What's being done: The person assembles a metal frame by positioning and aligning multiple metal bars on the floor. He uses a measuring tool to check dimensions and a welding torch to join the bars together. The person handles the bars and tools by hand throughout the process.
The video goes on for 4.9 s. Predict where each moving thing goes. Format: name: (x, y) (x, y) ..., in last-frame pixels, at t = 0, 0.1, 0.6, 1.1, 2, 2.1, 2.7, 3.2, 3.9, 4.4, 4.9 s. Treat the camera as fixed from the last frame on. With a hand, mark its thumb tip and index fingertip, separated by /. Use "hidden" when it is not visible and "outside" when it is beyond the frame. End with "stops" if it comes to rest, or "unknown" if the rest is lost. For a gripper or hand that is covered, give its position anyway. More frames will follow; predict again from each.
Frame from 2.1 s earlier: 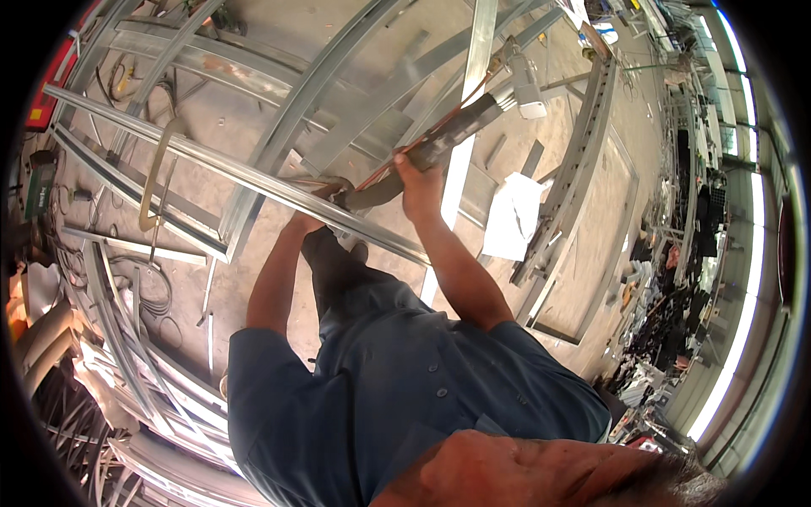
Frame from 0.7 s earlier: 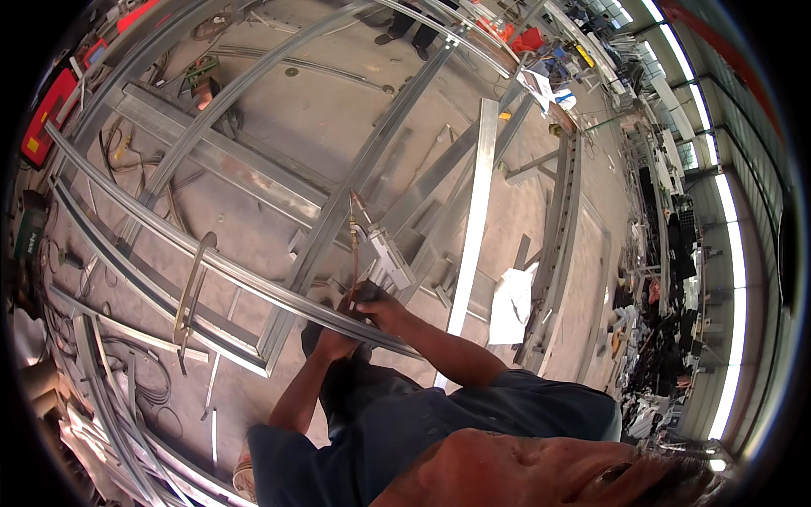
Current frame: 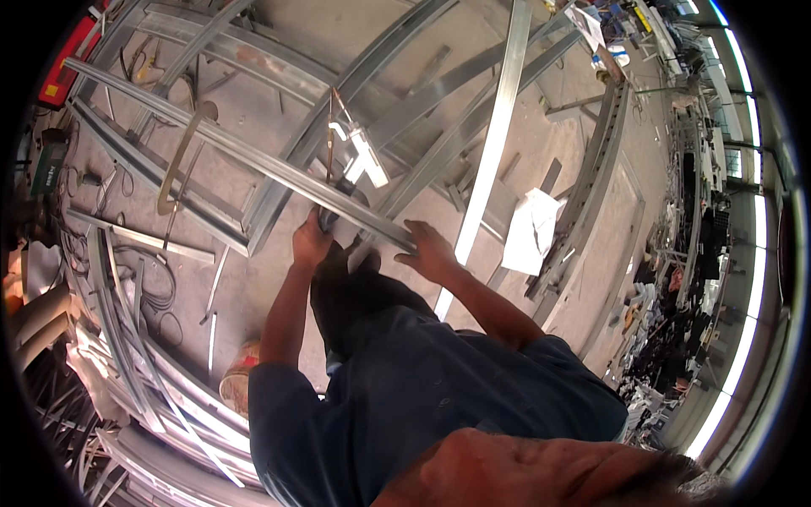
silver handheld laser welding torch with black grip: (361, 165) (357, 173) (313, 247) (304, 315) (363, 277) (368, 254) (365, 225) (363, 219) (384, 297) (377, 283) (381, 294)
left hand: (325, 232)/(320, 207) (320, 241)/(315, 214) (269, 294)/(271, 270) (242, 356)/(255, 331) (344, 310)/(359, 274) (335, 292)/(345, 264) (339, 276)/(362, 235) (348, 271)/(353, 241) (349, 323)/(378, 277) (338, 309)/(369, 263) (360, 308)/(398, 276)
right hand: (400, 256)/(407, 224) (417, 264)/(423, 234) (425, 263)/(436, 240) (340, 345)/(341, 327) (323, 302)/(341, 279) (352, 309)/(364, 280) (443, 275)/(454, 271) (426, 286)/(433, 282) (353, 284)/(358, 269) (310, 303)/(311, 276) (295, 297)/(301, 272)

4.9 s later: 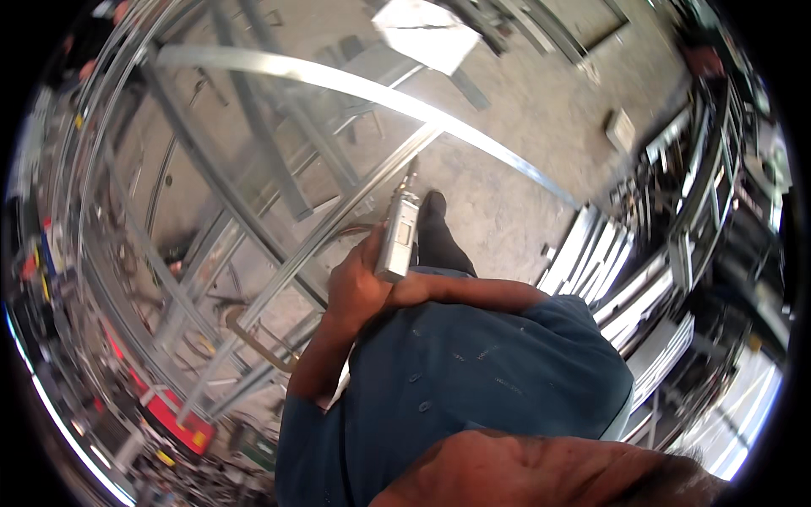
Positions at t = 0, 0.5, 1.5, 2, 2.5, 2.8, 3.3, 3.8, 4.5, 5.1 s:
silver handheld laser welding torch with black grip: (399, 237) (400, 200) stops
left hand: (394, 267)/(377, 225) (400, 224)/(387, 183) stops
right hand: (371, 309)/(358, 293) (356, 281)/(345, 253) (356, 275)/(345, 249) (355, 275)/(344, 249) (351, 275)/(341, 250) (352, 278)/(342, 252) stops

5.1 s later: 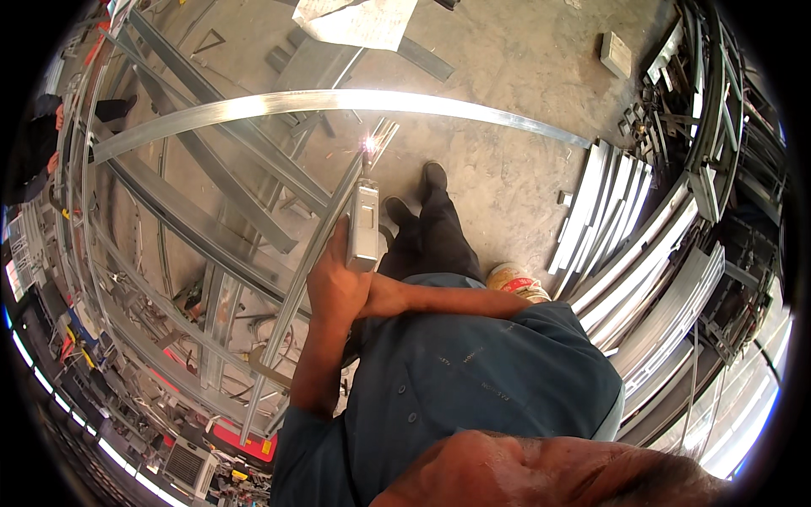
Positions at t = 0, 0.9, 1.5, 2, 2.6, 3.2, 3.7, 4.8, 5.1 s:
silver handheld laser welding torch with black grip: (365, 226) (281, 221) (309, 186) (314, 182) (317, 185) (315, 187) (317, 191) (318, 200) (285, 222)
left hand: (367, 254)/(342, 218) (301, 252)/(289, 221) (307, 215)/(311, 210) (310, 212)/(315, 201) (315, 214)/(320, 198) (314, 217)/(316, 202) (312, 218)/(316, 198) (310, 229)/(309, 207) (282, 254)/(276, 220)
right hand: (347, 320)/(329, 294) (318, 365)/(312, 349) (273, 334)/(291, 331) (271, 325)/(289, 321) (271, 325)/(280, 314) (269, 324)/(279, 318) (270, 326)/(280, 321) (278, 336)/(285, 329) (280, 356)/(277, 341)

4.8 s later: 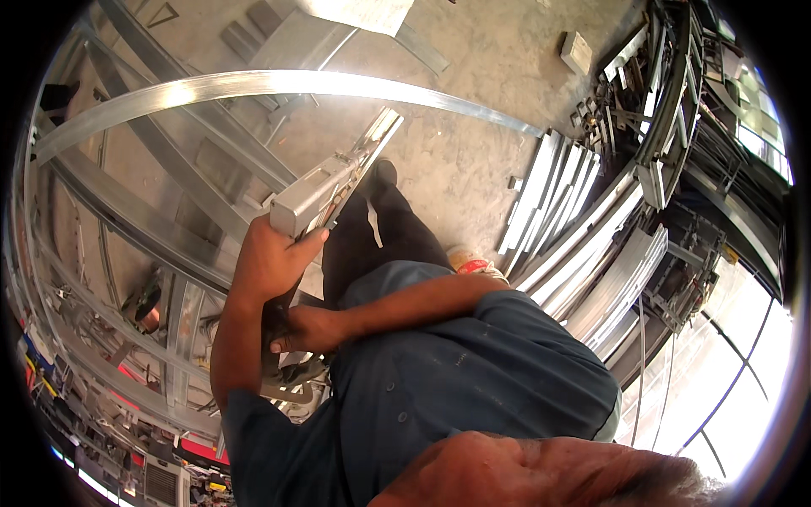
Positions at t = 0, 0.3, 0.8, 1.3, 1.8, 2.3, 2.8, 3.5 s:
silver handheld laser welding torch with black grip: (314, 196) (280, 224) (260, 313) (313, 392) (297, 444) (264, 421) (261, 383) (311, 460)
left hand: (323, 233)/(315, 207) (295, 266)/(281, 225) (304, 349)/(262, 324) (352, 409)/(324, 402) (327, 457)/(306, 455) (294, 445)/(277, 434) (290, 415)/(270, 399) (328, 463)/(299, 462)
right hand: (274, 351)/(275, 340) (283, 374)/(273, 356) (363, 415)/(344, 396) (415, 433)/(400, 422) (378, 466)/(369, 456) (334, 467)/(323, 455) (322, 454)/(312, 444) (330, 462)/(325, 451)

